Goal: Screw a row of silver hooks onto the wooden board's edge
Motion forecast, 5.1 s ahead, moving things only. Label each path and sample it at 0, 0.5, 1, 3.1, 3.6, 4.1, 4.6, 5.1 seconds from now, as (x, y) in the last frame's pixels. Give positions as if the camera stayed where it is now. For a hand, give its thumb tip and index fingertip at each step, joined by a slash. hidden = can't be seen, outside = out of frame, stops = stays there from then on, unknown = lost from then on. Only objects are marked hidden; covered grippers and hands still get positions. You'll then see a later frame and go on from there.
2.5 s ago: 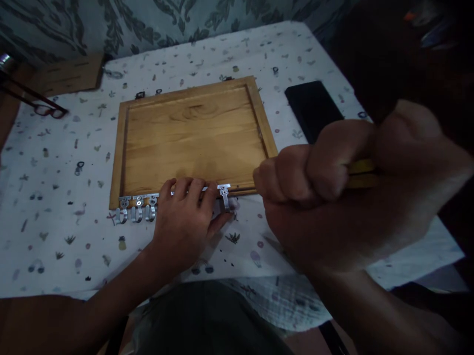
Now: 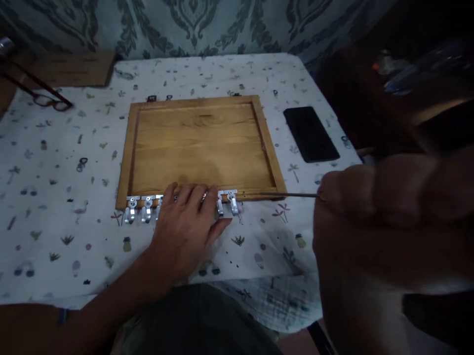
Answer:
yellow-handled screwdriver: hidden (304, 231) (323, 224) (291, 175) (291, 176) (291, 176) (296, 184) (296, 184)
silver metal hook: (124, 74) (124, 74) (124, 74) (120, 75) (121, 77) (151, 115) (229, 214) (267, 210)

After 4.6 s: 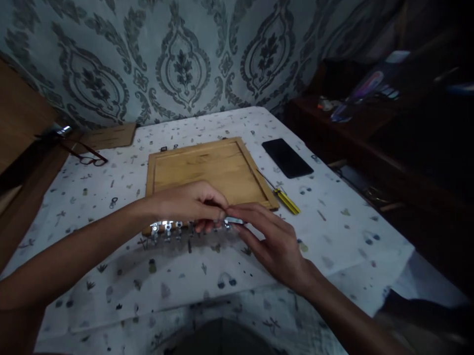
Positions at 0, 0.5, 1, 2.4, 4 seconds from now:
silver metal hook: (232, 220) (265, 217) (253, 211) (248, 207) (268, 195)
left hand: (226, 218)/(225, 225) (242, 200)/(245, 201) (230, 203)/(242, 208) (241, 210)/(246, 216) unknown
right hand: (236, 226)/(225, 212) (264, 229)/(263, 232) (252, 224)/(250, 226) (254, 224)/(251, 227) (260, 224)/(255, 230)

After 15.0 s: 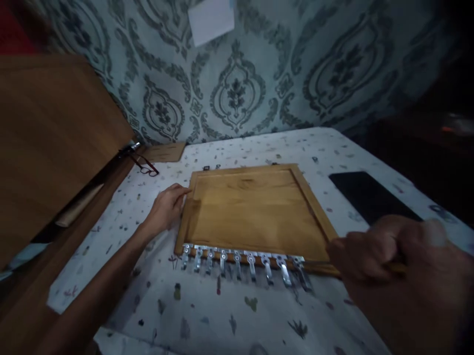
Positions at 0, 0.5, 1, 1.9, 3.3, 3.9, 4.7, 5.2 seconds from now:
yellow-handled screwdriver: (393, 267) (390, 261) (398, 265) (411, 269) outside outside (463, 272) (446, 273)
silver metal hook: (301, 271) (301, 271) (301, 271) (301, 271) (311, 277) (308, 276) (306, 275) (302, 272)
left hand: (188, 196)/(194, 191) (187, 163)/(184, 158) unknown
right hand: (407, 213)/(382, 259) (412, 215)/(377, 256) (447, 226)/(382, 258) outside/(412, 269) unknown

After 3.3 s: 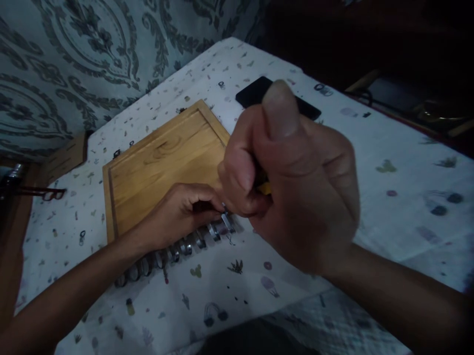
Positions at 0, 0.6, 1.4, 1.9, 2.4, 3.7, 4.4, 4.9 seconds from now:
left hand: (224, 211)/(224, 219) (226, 209)/(223, 222) (222, 206)/(219, 216) (213, 207)/(213, 210) (145, 198)/(148, 199) (245, 270)/(241, 219) (241, 271)/(244, 225) (231, 260)/(240, 236)

